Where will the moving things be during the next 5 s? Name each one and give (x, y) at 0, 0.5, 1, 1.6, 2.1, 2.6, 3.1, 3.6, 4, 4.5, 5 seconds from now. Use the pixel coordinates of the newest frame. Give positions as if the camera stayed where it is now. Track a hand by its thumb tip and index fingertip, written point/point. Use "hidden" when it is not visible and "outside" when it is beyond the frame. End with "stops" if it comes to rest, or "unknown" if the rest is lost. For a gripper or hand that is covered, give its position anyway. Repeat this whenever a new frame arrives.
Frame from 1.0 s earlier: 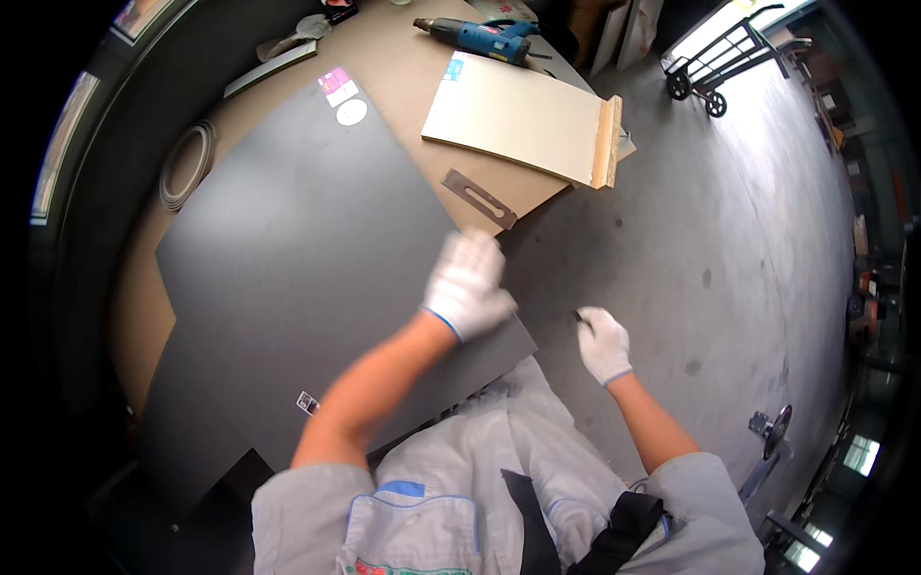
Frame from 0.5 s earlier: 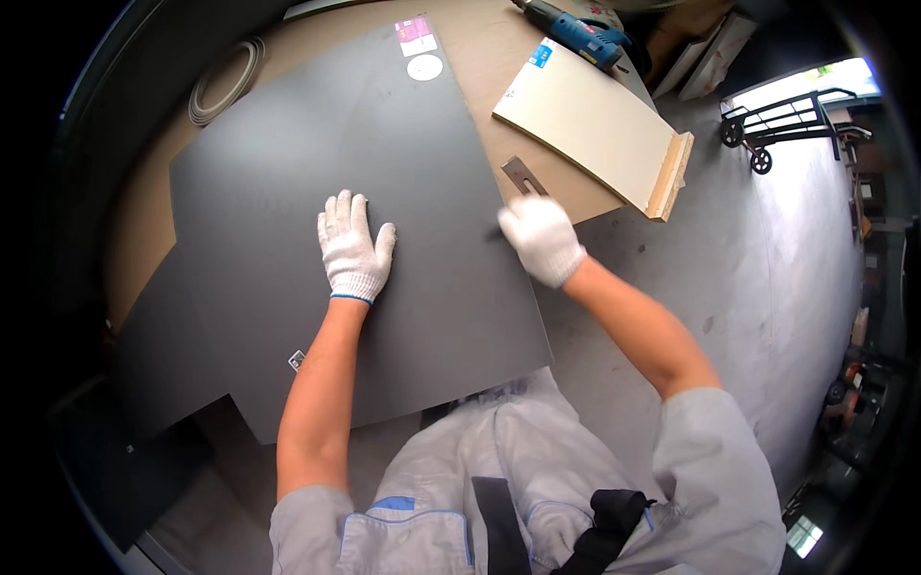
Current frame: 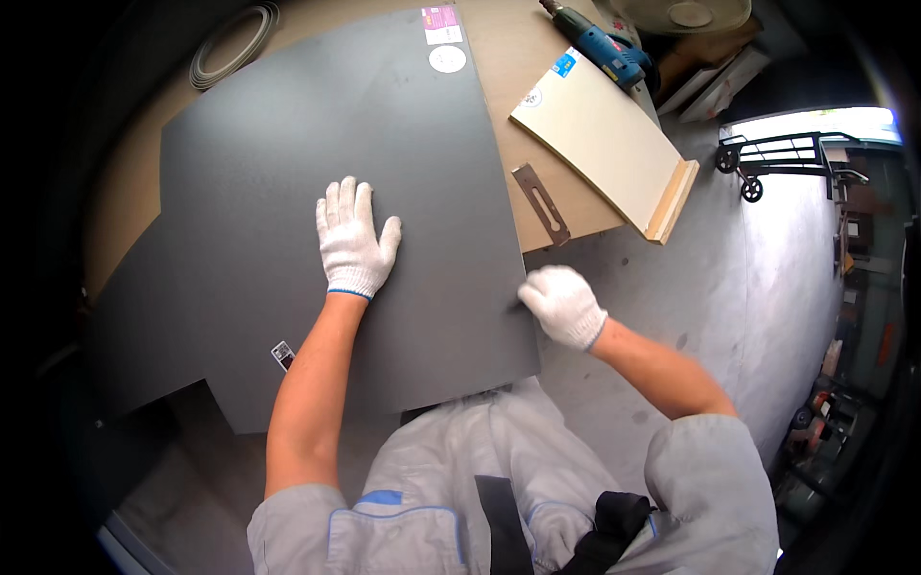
large dark gray panel with stickers: (353, 223) (353, 223) (353, 223) (353, 223) (353, 223) (353, 223) (353, 223) (353, 223) (353, 223) (353, 189) (355, 183)
small thin metal blade: hidden hidden (550, 143) (484, 33) stops
left hand: (390, 221)/(363, 184) (393, 220)/(366, 181) (522, 337)/(538, 311) (375, 185)/(341, 137) (377, 169)/(343, 125) (378, 176)/(348, 130) (382, 168)/(349, 122) (391, 195)/(362, 136) (396, 172)/(365, 128) (334, 363)/(298, 344) (259, 387)/(250, 391)
right hand: (533, 290)/(531, 287) (542, 338)/(533, 329) (554, 178)/(556, 163) (428, 127)/(428, 71) (505, 351)/(488, 281) (469, 285)/(489, 218) (488, 345)/(529, 289) (423, 36)/(472, 10) (465, 173)/(511, 124) (516, 281)/(529, 279) (528, 282)/(542, 284)

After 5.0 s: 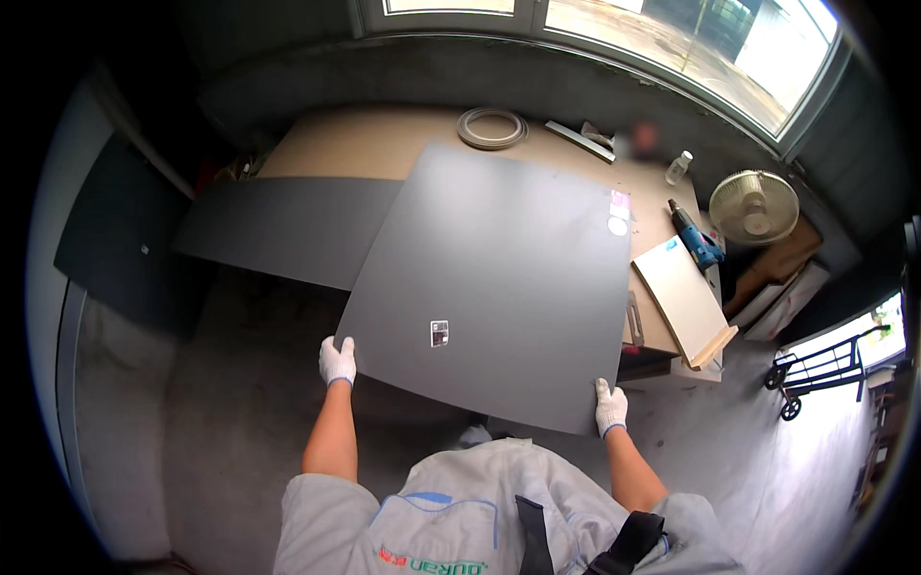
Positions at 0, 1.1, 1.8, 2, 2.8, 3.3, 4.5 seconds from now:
large dark gray panel with stickers: (501, 276) (492, 293) (494, 292) (494, 291) (492, 295) (489, 295) (379, 331)
left hand: (350, 341)/(336, 340) (342, 373)/(323, 371) (361, 380)/(331, 393) (373, 386)/(353, 398) (451, 414)/(454, 424) (463, 416)/(458, 420) (287, 457)/(299, 469)
right hand: (598, 378)/(604, 393) (600, 394)/(602, 405) (602, 394)/(603, 403) (600, 393)/(602, 401) (601, 399)/(599, 407) (597, 400)/(592, 403) (489, 439)/(490, 421)

